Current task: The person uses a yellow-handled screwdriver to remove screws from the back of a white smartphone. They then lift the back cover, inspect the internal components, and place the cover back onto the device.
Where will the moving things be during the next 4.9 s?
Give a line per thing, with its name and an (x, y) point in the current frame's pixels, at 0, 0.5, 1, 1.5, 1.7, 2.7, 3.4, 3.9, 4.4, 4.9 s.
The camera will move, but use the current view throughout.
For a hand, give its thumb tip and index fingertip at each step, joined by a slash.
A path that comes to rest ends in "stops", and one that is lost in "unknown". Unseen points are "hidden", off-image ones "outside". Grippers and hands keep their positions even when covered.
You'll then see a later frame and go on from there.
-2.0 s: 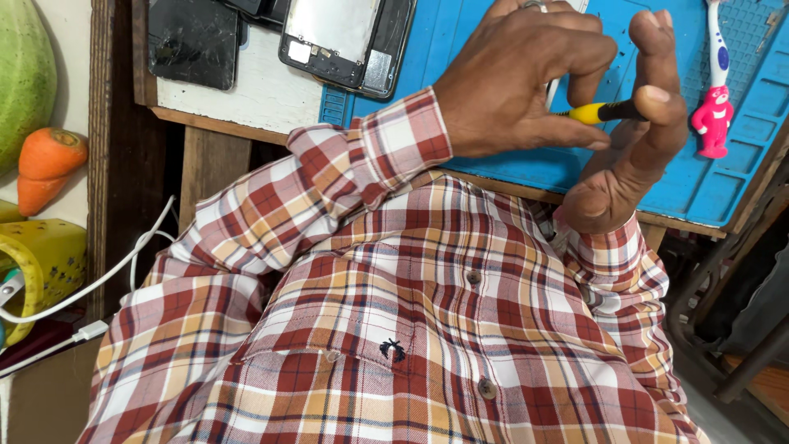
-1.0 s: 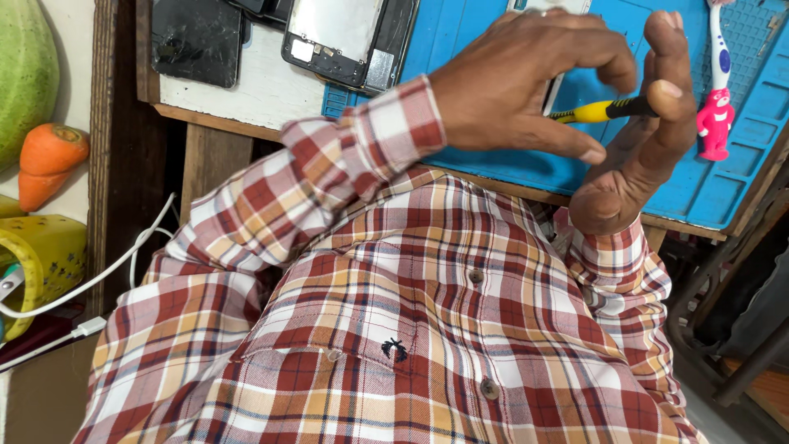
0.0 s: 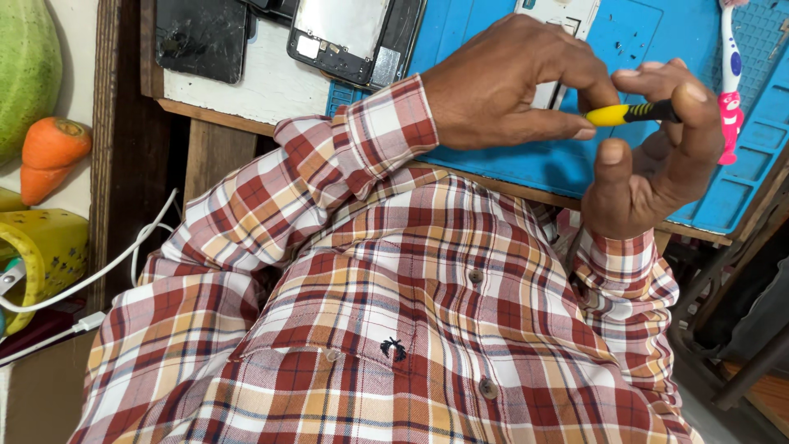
yellow and black screwdriver: (609, 116) (668, 102) (692, 94) (669, 91) (661, 89) (654, 95) (636, 108) (624, 115) (623, 115) (590, 124)
left hand: (584, 143)/(593, 111) (548, 103)/(557, 86) (528, 128)/(524, 120) (547, 123)/(542, 113) (554, 122)/(549, 110) (545, 108)/(540, 100) (493, 121)/(497, 105) stops
right hand: (602, 147)/(689, 92) (682, 102)/(771, 82) (712, 96)/(782, 83) (686, 106)/(767, 70) (679, 105)/(754, 67) (672, 100)/(746, 68) (644, 115)/(730, 105) (631, 119)/(721, 111) (628, 119)/(717, 112) (583, 129)/(666, 123)

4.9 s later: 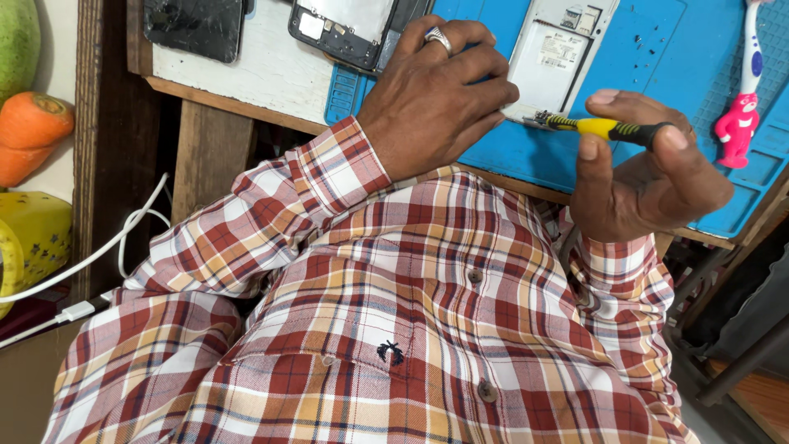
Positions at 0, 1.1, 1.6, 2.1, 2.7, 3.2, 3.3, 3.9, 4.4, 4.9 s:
yellow and black screwdriver: (597, 127) (578, 131) (569, 145) (582, 126) (587, 121) (587, 117) (589, 118) (597, 113) (586, 120) (590, 117)
left hand: (497, 121)/(504, 98) (582, 155)/(572, 118) (567, 164)/(570, 129) (583, 155)/(602, 108) (589, 155)/(581, 114) (585, 157)/(563, 99) (590, 158)/(595, 96) (581, 143)/(606, 100) (589, 160)/(594, 118) (587, 155)/(585, 108)
right hand: (589, 132)/(674, 132) (617, 155)/(632, 139) (599, 176)/(615, 158) (628, 143)/(644, 125) (639, 143)/(648, 120) (639, 134)/(649, 115) (646, 138)/(659, 115) (649, 126)/(672, 105) (631, 140)/(651, 117) (636, 135)/(667, 106)

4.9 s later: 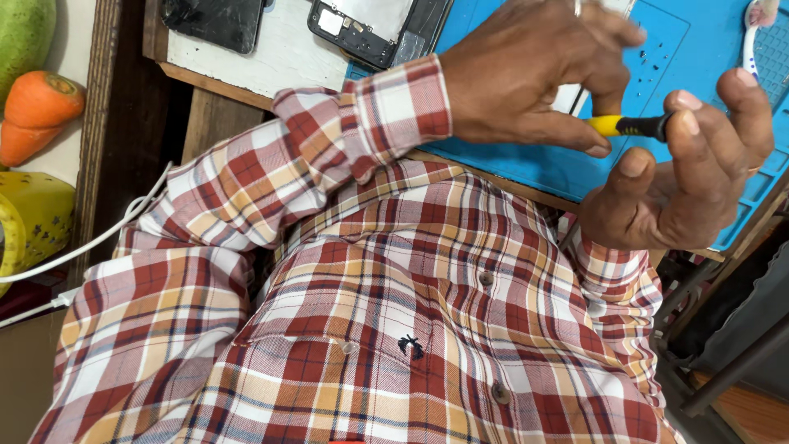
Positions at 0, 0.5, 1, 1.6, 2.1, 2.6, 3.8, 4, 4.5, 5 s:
yellow and black screwdriver: (605, 126) (607, 126) (606, 126) (612, 126) (624, 129) (677, 117) (682, 108) (676, 108) (657, 111) (676, 112)
left hand: (603, 162)/(603, 116) (603, 142)/(602, 98) (602, 155)/(589, 105) (599, 150)/(623, 114) (607, 146)/(614, 120) (581, 86)/(602, 62) (565, 141)/(548, 128) (563, 147)/(546, 132) (558, 144)/(541, 129) (494, 123)/(510, 91)
right hand: (648, 146)/(681, 118) (645, 146)/(681, 120) (646, 146)/(679, 122) (644, 140)/(686, 129) (666, 142)/(706, 122) (722, 124)/(764, 113) (730, 99)/(748, 94) (721, 102)/(747, 94) (705, 95)/(737, 101) (729, 111)/(726, 104)

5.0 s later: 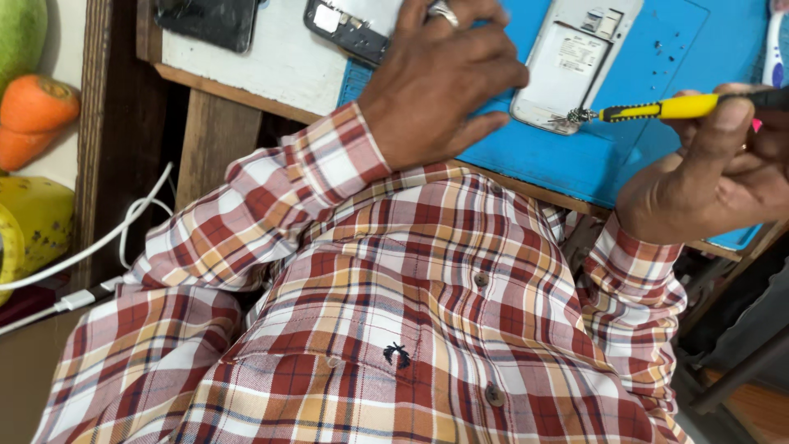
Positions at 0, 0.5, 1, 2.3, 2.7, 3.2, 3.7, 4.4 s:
yellow and black screwdriver: (682, 107) (637, 106) (635, 106) (624, 110) (623, 109) (621, 110) stops
left hand: (493, 119)/(509, 87) (515, 116)/(520, 83) stops
right hand: (738, 107)/(735, 99) (674, 120)/(743, 113) (673, 119)/(743, 115) (663, 121)/(728, 122) (662, 122)/(725, 123) (656, 124)/(715, 123) (656, 128)/(711, 128) (649, 122)/(710, 123)

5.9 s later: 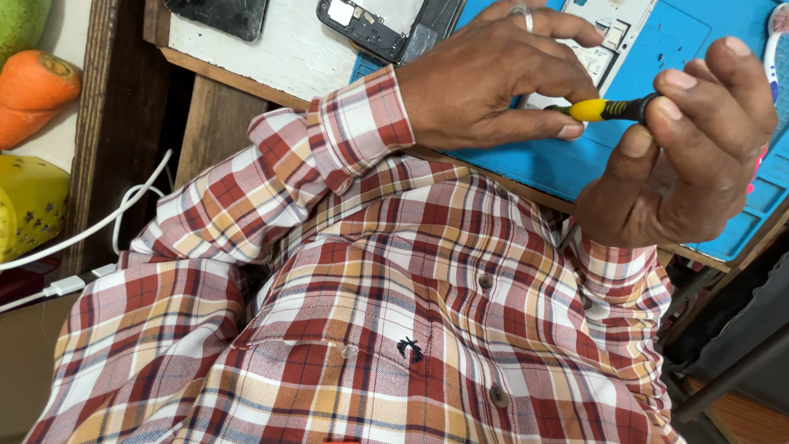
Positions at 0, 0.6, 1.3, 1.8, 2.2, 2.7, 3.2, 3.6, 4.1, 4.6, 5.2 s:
yellow and black screwdriver: (589, 110) (584, 117) (593, 115) (593, 113) (601, 110) (615, 102) (605, 111) (614, 116) (616, 124) (616, 114) (620, 121)
left hand: (571, 136)/(583, 109) (557, 136)/(557, 116) (597, 150)/(586, 100) (594, 144)/(606, 100) (589, 135)/(612, 99) (598, 96)/(622, 85) (590, 137)/(586, 95) (598, 127)/(605, 93) (601, 142)/(614, 105) (587, 138)/(599, 103) (594, 140)/(593, 104)
right hand: (638, 128)/(657, 109) (629, 140)/(649, 123) (634, 140)/(653, 123) (635, 138)/(655, 119) (656, 138)/(670, 110) (671, 134)/(695, 94) (664, 124)/(674, 91) (648, 133)/(705, 85) (677, 144)/(683, 104) (680, 133)/(668, 88) (665, 135)/(699, 124)

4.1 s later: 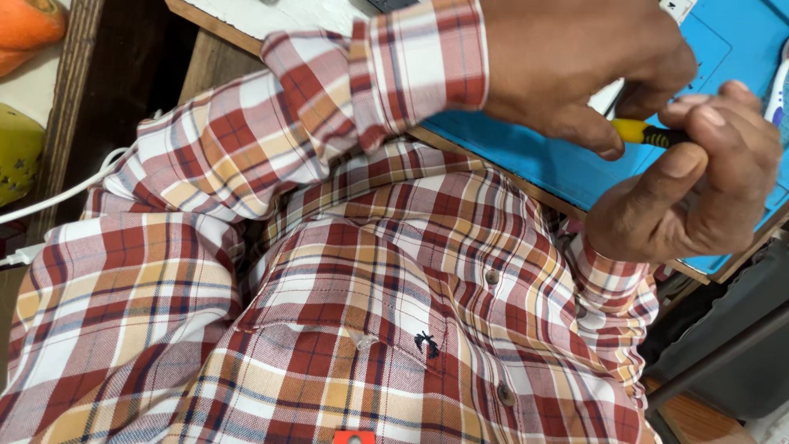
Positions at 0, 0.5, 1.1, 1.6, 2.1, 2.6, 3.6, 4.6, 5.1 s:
yellow and black screwdriver: (630, 131) (630, 121) (630, 129) (629, 120) (617, 122) (616, 121) (639, 118) (634, 122) (634, 122)
left hand: (611, 147)/(629, 112) (597, 143)/(613, 108) (600, 145)/(605, 109) (627, 160)/(652, 125) (618, 149)/(652, 112) (603, 141)/(633, 111) (617, 137)/(637, 106) (614, 147)/(614, 96) (624, 157)/(624, 92)
right hand: (689, 156)/(698, 118) (693, 146)/(684, 101) (674, 146)/(709, 139) (683, 143)/(699, 125) (674, 149)/(689, 121) (678, 146)/(699, 117) (687, 148)/(720, 116) (673, 160)/(719, 126) (672, 163)/(723, 127)

